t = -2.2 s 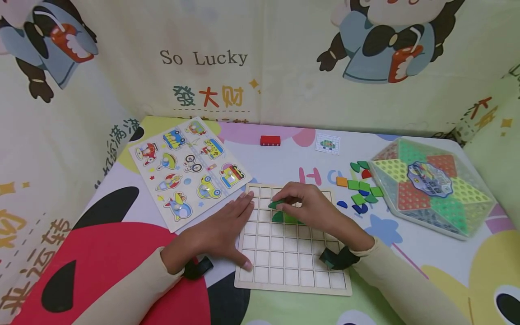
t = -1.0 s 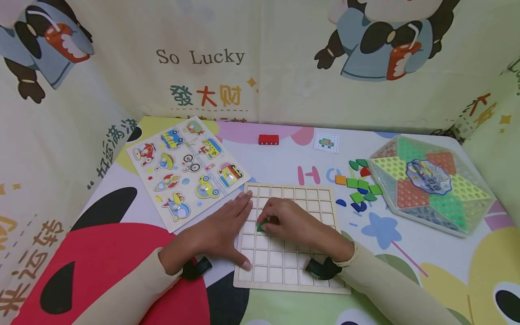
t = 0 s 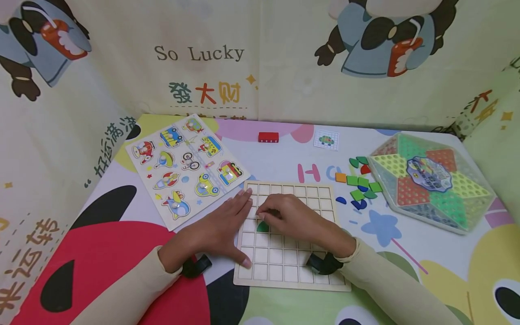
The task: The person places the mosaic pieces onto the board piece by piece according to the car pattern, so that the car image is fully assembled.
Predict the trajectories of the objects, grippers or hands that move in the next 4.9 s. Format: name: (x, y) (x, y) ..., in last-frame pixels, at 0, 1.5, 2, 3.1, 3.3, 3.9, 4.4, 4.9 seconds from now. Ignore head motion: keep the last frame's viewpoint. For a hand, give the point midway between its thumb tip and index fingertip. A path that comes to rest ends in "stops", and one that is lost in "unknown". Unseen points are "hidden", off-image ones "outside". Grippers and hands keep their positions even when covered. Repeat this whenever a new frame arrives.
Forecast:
right hand: (256, 220) (310, 192) (342, 187) (353, 179) stops

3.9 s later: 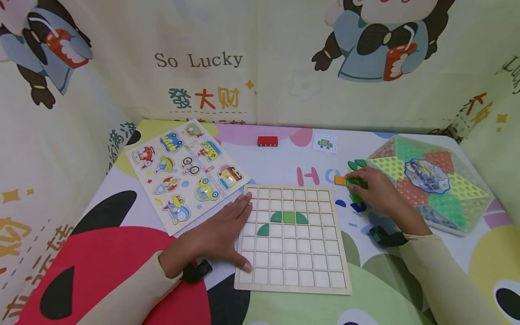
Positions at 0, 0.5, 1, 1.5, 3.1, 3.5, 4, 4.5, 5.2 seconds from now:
light green square tile: (352, 182) (353, 181) (350, 179) (347, 176) (306, 209) (293, 217) (282, 229) (276, 229) (276, 230)
right hand: (350, 182) (352, 181) (350, 180) (349, 172) (308, 208) (296, 217) (282, 228) (275, 229) (272, 228)

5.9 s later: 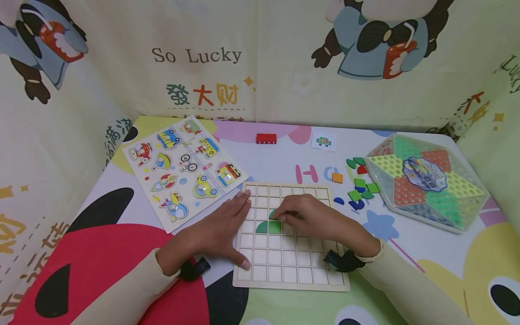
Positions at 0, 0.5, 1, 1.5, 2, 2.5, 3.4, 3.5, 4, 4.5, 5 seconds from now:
orange square tile: (337, 178) (337, 178) (337, 178) (337, 178) (337, 178) (333, 179) (329, 183) (327, 186) (319, 197) (309, 207) (299, 222)
right hand: (276, 222) (290, 215) (317, 207) (340, 184) (342, 173) (335, 177) (330, 183) (328, 186) (319, 198) (308, 208) (298, 222)

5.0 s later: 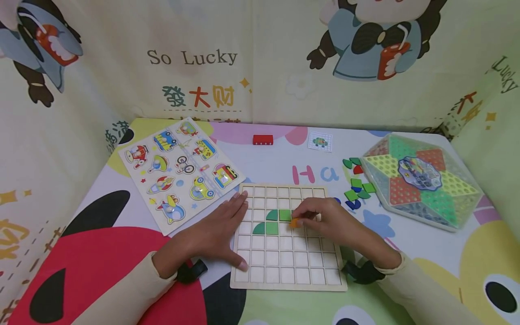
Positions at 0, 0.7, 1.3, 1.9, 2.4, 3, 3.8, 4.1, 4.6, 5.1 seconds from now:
orange square tile: (296, 223) (285, 229) stops
red quarter-circle tile: (357, 170) (357, 170) (357, 170) (357, 170) (357, 170) hidden hidden (343, 175) (339, 173) (335, 173)
right hand: (295, 223) (283, 229) (282, 226) (291, 217) (310, 204) (345, 177) (350, 173) (343, 173) (345, 171) (338, 174)

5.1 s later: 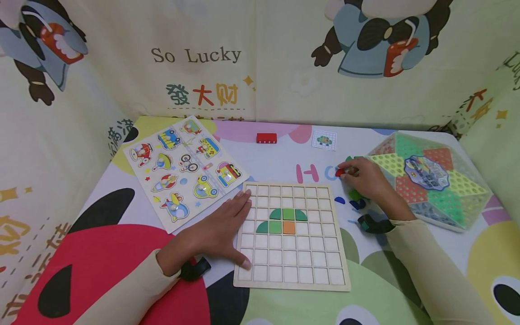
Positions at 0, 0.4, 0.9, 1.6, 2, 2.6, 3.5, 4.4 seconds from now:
red quarter-circle tile: (340, 172) (338, 172) (338, 175) (343, 174) (339, 176) (336, 179) (317, 204) (301, 227)
right hand: (343, 173) (341, 175) (340, 177) (343, 174) (339, 174) (335, 178) (318, 204) (299, 232)

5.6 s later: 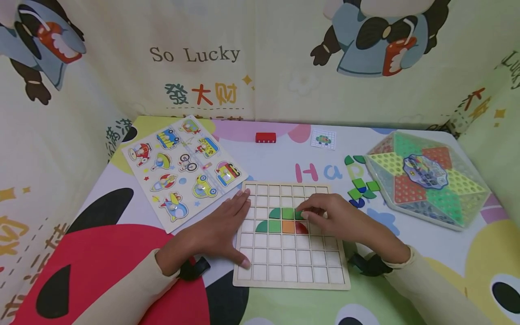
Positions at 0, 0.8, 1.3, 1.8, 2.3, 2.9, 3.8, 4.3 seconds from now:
dark green quarter-circle tile: (349, 160) (349, 160) (348, 162) (345, 163) (342, 171) stops
right hand: (300, 217) (333, 179) (351, 161) (347, 161) (343, 168) (346, 176) (345, 171) (345, 171)

